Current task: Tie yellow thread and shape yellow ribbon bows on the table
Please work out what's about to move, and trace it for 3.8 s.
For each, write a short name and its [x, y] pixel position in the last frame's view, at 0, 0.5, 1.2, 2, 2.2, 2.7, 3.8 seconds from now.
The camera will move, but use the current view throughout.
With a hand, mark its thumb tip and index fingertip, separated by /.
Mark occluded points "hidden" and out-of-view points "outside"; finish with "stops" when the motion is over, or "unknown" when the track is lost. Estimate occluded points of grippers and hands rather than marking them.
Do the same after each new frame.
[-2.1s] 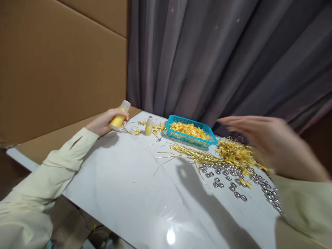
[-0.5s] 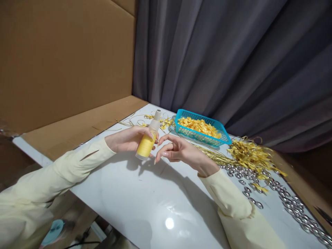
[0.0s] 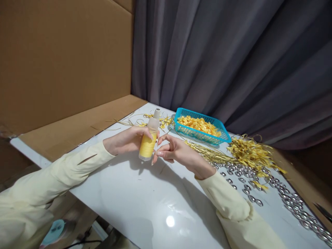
large yellow thread spool: [149, 140] [151, 137] [147, 143] [145, 151] [145, 150] [145, 145] [142, 150]
left hand: [156, 138]/[158, 139] [155, 138]/[161, 134] [158, 146]/[157, 143] [157, 153]/[155, 152] [156, 151]/[157, 148] [146, 146]/[153, 141] [164, 146]/[154, 143]
right hand: [155, 152]/[160, 144] [155, 153]/[153, 155] [159, 157]/[161, 158] [156, 160]/[159, 163] [156, 159]/[161, 163] [172, 159]/[174, 161] [170, 153]/[173, 148]

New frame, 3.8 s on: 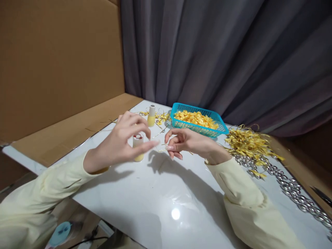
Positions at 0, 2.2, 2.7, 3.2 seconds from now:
right hand: [165, 149]/[168, 144] [149, 158]/[151, 162] [149, 155]/[151, 160] [149, 156]/[150, 159]

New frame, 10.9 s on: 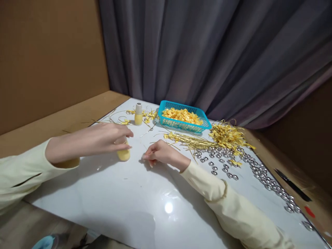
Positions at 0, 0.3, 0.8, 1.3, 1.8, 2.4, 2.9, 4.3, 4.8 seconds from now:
large yellow thread spool: [123, 149] [123, 149] [115, 143] [116, 144] [117, 146] [117, 147] [114, 138] [104, 124] [102, 124]
left hand: [129, 146]/[132, 141] [123, 152]/[129, 139] [119, 147]/[122, 136] [117, 157]/[128, 146] [117, 162]/[126, 153] [119, 164]/[122, 156] [118, 155]/[118, 146] [113, 135]/[109, 133] [112, 133]/[107, 132]
right hand: [143, 157]/[147, 162] [154, 162]/[159, 167] [152, 148]/[152, 153] [127, 155]/[128, 166] [126, 162]/[128, 171] [126, 163]/[130, 172] [117, 165]/[122, 148] [239, 170]/[247, 183] [269, 195]/[277, 211]

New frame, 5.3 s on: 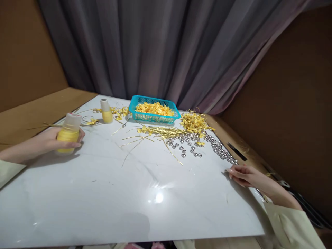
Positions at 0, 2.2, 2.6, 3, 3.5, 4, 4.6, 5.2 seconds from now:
large yellow thread spool: hidden [83, 149] [80, 148] [78, 147] [83, 148] [83, 143] [64, 138] [29, 131]
black thread snips: [237, 152] hidden [163, 151] [118, 162] [105, 157] [113, 146] [106, 149] [116, 139]

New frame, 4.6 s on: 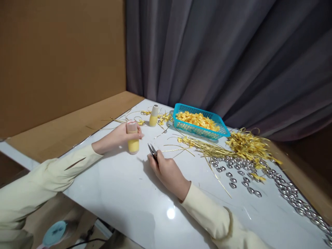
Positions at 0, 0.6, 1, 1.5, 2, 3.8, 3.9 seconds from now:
large yellow thread spool: [133, 138] [113, 126] [113, 132] [112, 134] [113, 135] [99, 112] [99, 112]
black thread snips: [154, 153] [163, 146] [136, 157] [126, 149] hidden [240, 190] [240, 191]
left hand: [145, 137]/[140, 132] [116, 122]/[113, 117] [122, 129]/[119, 123] [125, 131]/[125, 129] [126, 133]/[124, 130] [128, 124]/[116, 111] [165, 156]/[159, 137]
right hand: [150, 158]/[153, 160] [159, 152]/[161, 156] [141, 164]/[144, 168] [124, 158]/[133, 163] unknown

